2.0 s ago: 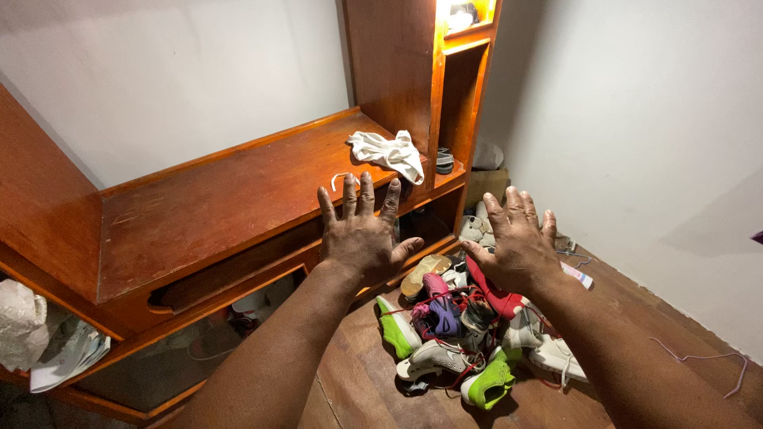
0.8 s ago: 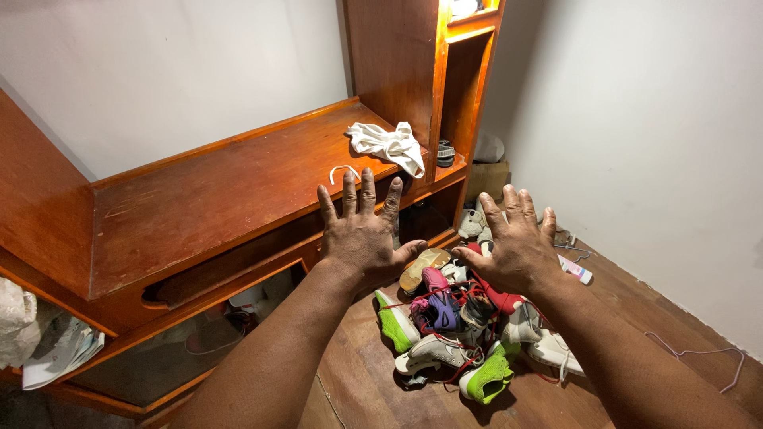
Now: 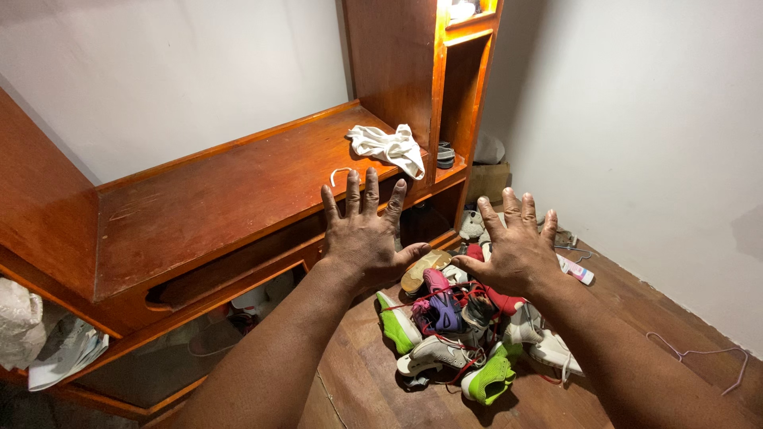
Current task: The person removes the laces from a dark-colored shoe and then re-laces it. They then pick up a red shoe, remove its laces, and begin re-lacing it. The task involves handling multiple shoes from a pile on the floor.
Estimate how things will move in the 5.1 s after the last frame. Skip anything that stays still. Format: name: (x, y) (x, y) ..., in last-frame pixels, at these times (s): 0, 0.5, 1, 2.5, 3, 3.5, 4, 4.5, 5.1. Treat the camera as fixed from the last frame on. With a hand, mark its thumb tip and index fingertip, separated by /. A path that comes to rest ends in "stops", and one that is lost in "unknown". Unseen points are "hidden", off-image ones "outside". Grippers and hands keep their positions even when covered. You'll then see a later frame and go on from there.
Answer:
dark sneaker with red lining: (477, 319) (477, 319) (477, 319) (448, 305) (450, 284) (434, 267) (436, 270) (431, 254) (430, 253)
black shoelace: hidden hidden hidden hidden hidden (435, 263) (435, 263) (431, 243) (417, 242)
left hand: (428, 251)/(400, 184) (392, 240)/(365, 178) (374, 238)/(344, 178) (435, 266)/(422, 231) (443, 283)/(433, 292) (425, 292)/(419, 275) (428, 301)/(400, 251) (417, 281)/(419, 251) (410, 253)/(408, 246)
right hand: (457, 263)/(482, 202) (452, 261)/(477, 201) (440, 261)/(464, 197) (450, 310)/(456, 293) (445, 302)/(447, 301) (446, 303)/(452, 292) (453, 309)/(472, 266) (448, 277)/(468, 235) (451, 274)/(469, 240)

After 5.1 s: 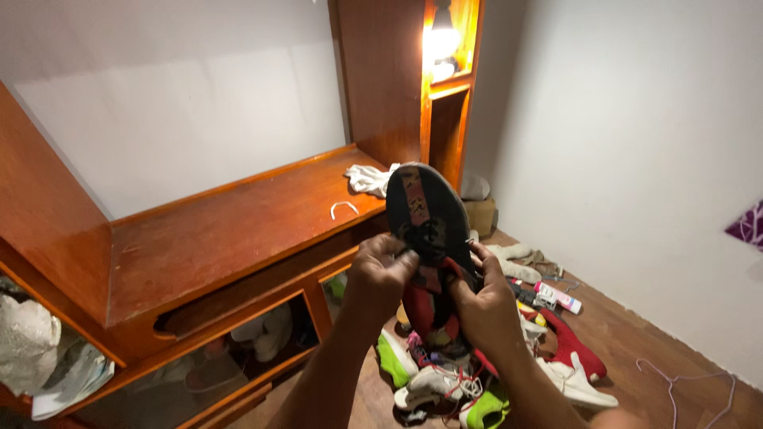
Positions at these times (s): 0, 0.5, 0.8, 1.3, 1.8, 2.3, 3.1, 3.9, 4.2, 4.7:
dark sneaker with red lining: (432, 250) (438, 246) (443, 241) (451, 241) (451, 237) (433, 314) (459, 314) (470, 264) (484, 246) (484, 248)
black shoelace: (420, 243) (433, 234) (433, 233) (441, 236) (440, 232) (434, 243) (472, 252) (440, 252) (477, 231) (476, 234)
left hand: (413, 253)/(411, 248) (430, 248)/(420, 225) (427, 235)/(432, 243) (428, 242)/(435, 250) (428, 241)/(429, 251) (428, 236)/(438, 252) (471, 236)/(473, 243) (421, 206)/(412, 205) (483, 266)/(457, 225) (467, 244)/(459, 233)
right hand: (452, 273)/(468, 244) (458, 272)/(473, 242) (462, 269)/(473, 241) (468, 267)/(483, 238) (469, 265)/(483, 235) (449, 272)/(446, 254) (522, 286)/(533, 274) (488, 284)/(499, 250) (502, 267)/(511, 239) (500, 273)/(515, 243)

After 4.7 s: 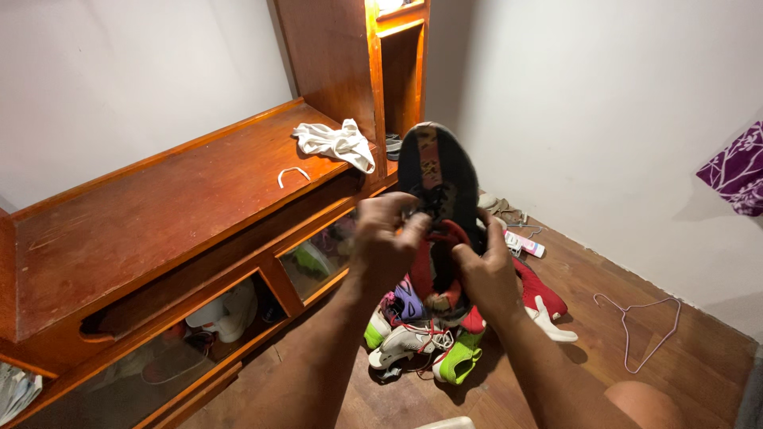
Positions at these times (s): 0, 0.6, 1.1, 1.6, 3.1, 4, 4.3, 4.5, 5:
dark sneaker with red lining: (440, 220) (451, 230) (445, 233) (454, 226) (434, 228) (427, 222) (435, 217) (436, 215) (438, 201)
black shoelace: (429, 206) (437, 215) (423, 221) (434, 208) (442, 214) (437, 201) (428, 190) (428, 192) (429, 186)
left hand: (420, 219)/(410, 207) (437, 227)/(430, 237) (401, 234)/(404, 225) (375, 190)/(385, 197) (401, 225)/(400, 199) (399, 214)/(395, 189) (404, 215)/(402, 186) (405, 222)/(402, 187) (424, 213)/(422, 188)
right hand: (458, 248)/(473, 211) (485, 245)/(490, 209) (485, 241)/(500, 203) (499, 234)/(509, 203) (463, 217)/(461, 209) (466, 203)/(469, 199) (432, 239)/(462, 195) (453, 217)/(450, 212) (467, 210)/(463, 217)

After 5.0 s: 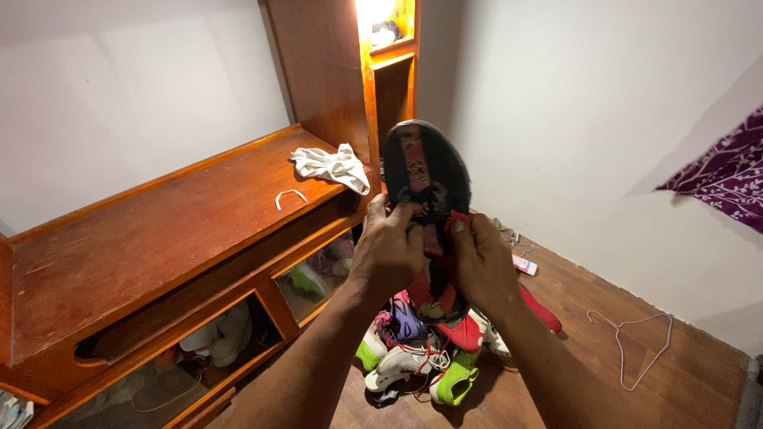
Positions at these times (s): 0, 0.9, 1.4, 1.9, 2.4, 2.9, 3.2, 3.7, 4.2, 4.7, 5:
dark sneaker with red lining: (432, 217) (433, 235) (442, 229) (436, 243) (451, 234) (438, 233) (433, 250) (436, 232) (426, 238) stops
black shoelace: (422, 203) (420, 228) (415, 212) (422, 215) (405, 229) (430, 205) (427, 216) (445, 208) (476, 207) (439, 220) (432, 213)
left hand: (418, 228)/(415, 205) (421, 242)/(404, 236) (380, 211)/(370, 206) (418, 222)/(411, 226) (342, 222)/(333, 213) (414, 221)/(404, 229) (415, 221)/(407, 230) (410, 214)/(405, 216) stops
right hand: (459, 225)/(455, 232) (462, 221)/(460, 213) (474, 214)/(472, 210) (462, 221)/(460, 214) (488, 207)/(486, 209) (478, 215)/(474, 210) (430, 235)/(425, 220) (468, 214)/(477, 182) (523, 204)/(517, 204) (441, 226)/(445, 215) (442, 211)/(440, 206)

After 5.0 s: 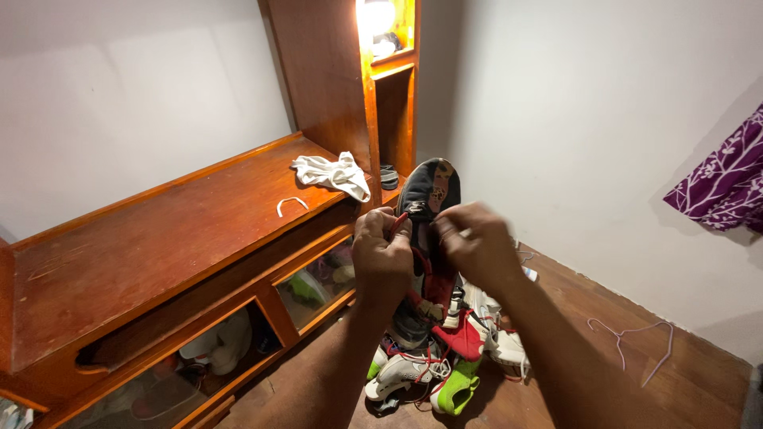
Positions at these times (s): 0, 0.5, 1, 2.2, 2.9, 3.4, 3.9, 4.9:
dark sneaker with red lining: (427, 248) (429, 252) (401, 256) (421, 248) (424, 243) (435, 250) (443, 241) (439, 233)
black shoelace: (432, 223) (467, 216) (526, 230) (418, 212) (426, 208) (427, 213) (403, 212) (419, 197)
left hand: (406, 223)/(399, 229) (406, 224)/(400, 227) (380, 218)/(378, 229) (394, 222)/(389, 222) (418, 216)/(414, 204) (426, 222)/(417, 197) (364, 209)/(363, 199) (389, 206)/(376, 185)
right hand: (441, 221)/(439, 217) (496, 206)/(500, 220) (539, 209)/(537, 215) (452, 227)/(451, 226) (451, 224)/(455, 224) (459, 225)/(464, 224) (480, 221)/(488, 228) (479, 211)/(486, 219)

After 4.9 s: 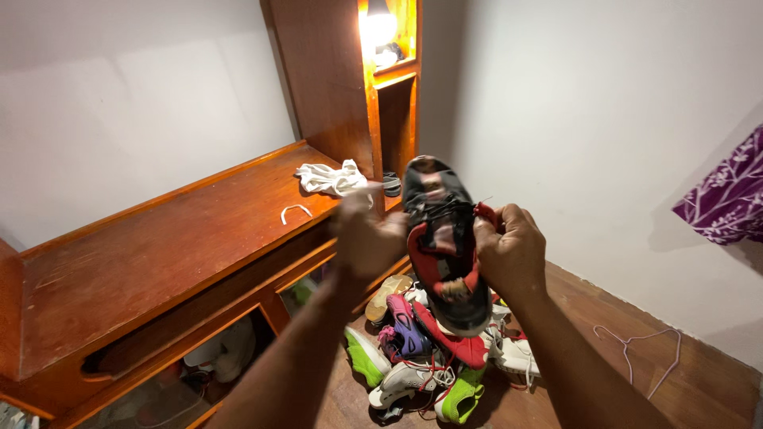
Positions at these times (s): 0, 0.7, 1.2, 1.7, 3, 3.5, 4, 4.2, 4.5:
dark sneaker with red lining: (444, 242) (459, 241) (435, 254) (437, 253) (429, 256) (422, 256) (409, 252) (418, 248) (427, 240)
black shoelace: (423, 206) (452, 206) (434, 214) (456, 204) (429, 225) (434, 229) (498, 200) (419, 218) (424, 210)
left hand: (394, 215)/(381, 195) (373, 212)/(347, 183) (413, 218)/(401, 231) (411, 215)/(403, 224) (408, 225)/(401, 231) (406, 224)/(399, 228) (392, 220)/(384, 228) (399, 220)/(393, 226) (402, 214)/(395, 221)
right hand: (483, 220)/(490, 229) (497, 225)/(503, 237) (475, 234)/(475, 234) (479, 208)/(478, 208) (448, 226)/(435, 232) (447, 249)/(455, 214) (500, 207)/(518, 200) (454, 245)/(486, 218) (457, 241)/(453, 229)

